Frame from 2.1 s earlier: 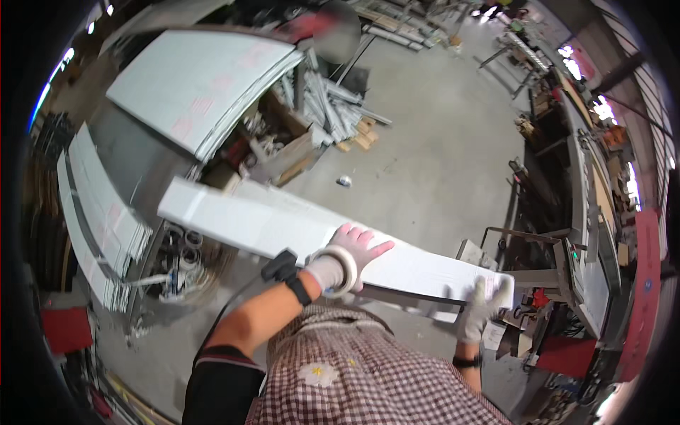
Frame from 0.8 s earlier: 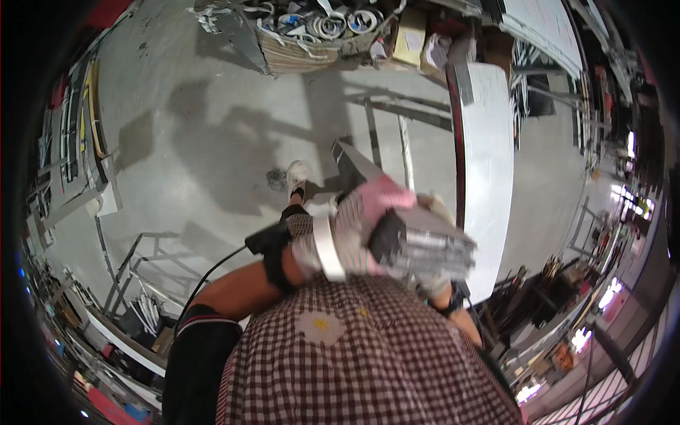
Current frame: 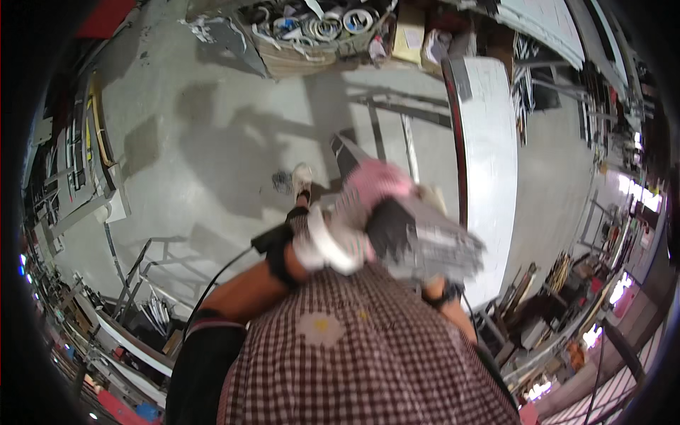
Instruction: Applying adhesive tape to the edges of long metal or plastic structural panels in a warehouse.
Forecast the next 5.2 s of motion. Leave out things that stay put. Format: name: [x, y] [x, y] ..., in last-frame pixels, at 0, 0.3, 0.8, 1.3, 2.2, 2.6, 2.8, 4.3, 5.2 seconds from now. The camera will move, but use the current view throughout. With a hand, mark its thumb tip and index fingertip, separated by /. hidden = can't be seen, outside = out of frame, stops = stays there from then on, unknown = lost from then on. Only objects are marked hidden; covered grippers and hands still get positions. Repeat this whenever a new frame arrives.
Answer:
bundle of long white panel strips: [412, 225] [419, 163] [443, 190] [470, 81] outside stops
roll of white tape: [331, 241] [309, 208] [348, 186] [448, 104] outside outside outside hidden hidden
left hand: [415, 253]/[419, 197] [351, 177]/[312, 131] [352, 140]/[380, 145] [494, 70]/[476, 50] outside unknown
right hand: [418, 196]/[412, 189] [385, 184]/[390, 170] [575, 346]/[585, 314] [515, 304]/[516, 270] outside outside outside [520, 169]/[519, 169] [525, 40]/[498, 39]

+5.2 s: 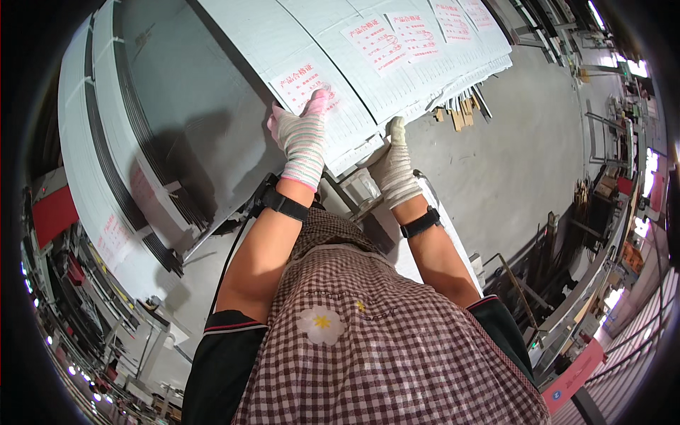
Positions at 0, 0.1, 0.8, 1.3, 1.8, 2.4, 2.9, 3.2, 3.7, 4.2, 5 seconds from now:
roll of white tape: hidden hidden [445, 176] [409, 203] [421, 196] [424, 152] [371, 209] [388, 186] [412, 136] [404, 196] [426, 148]
bundle of long white panel strips: [282, 64] [287, 72] [335, 121] [334, 123] [334, 123] [350, 127] [336, 112] [333, 111] [339, 125] [367, 169] [363, 156]
left hand: [323, 97]/[280, 100] [330, 105]/[286, 106] [373, 162]/[305, 150] [399, 227]/[391, 216] [329, 225]/[326, 224] [384, 165]/[396, 144] [367, 204]/[363, 190] [388, 194]/[386, 170] [336, 157]/[319, 144] [391, 228]/[374, 201] [391, 170]/[393, 150]
right hand: [399, 120]/[374, 119] [402, 123]/[374, 123] [439, 206]/[435, 179] [406, 246]/[400, 220] [398, 208]/[407, 191] [366, 215]/[393, 161] [368, 208]/[391, 153] [402, 207]/[402, 190] [399, 149]/[392, 140] [417, 234]/[391, 220] [362, 204]/[378, 158]

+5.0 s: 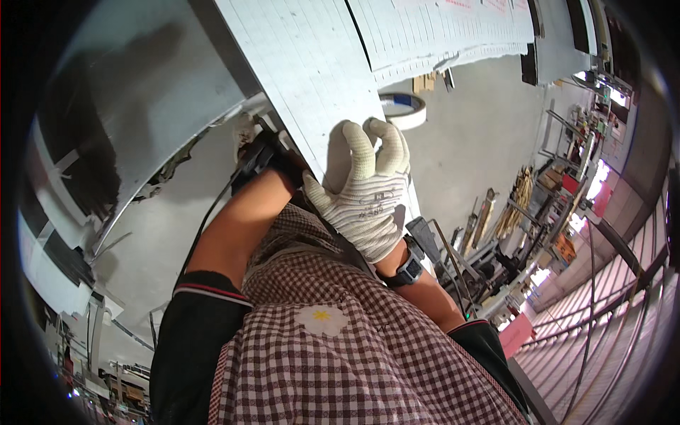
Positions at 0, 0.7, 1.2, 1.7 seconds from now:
roll of white tape: [399, 110] [353, 171] [388, 110] [418, 139]
bundle of long white panel strips: [329, 112] [328, 104] [329, 101] [350, 170]
left hand: [350, 130]/[357, 105] [342, 162]/[320, 125] [336, 153]/[320, 113] [301, 133]/[260, 102]
right hand: [315, 176]/[352, 118] [345, 232]/[340, 176] [369, 113]/[373, 109] [416, 157]/[406, 142]

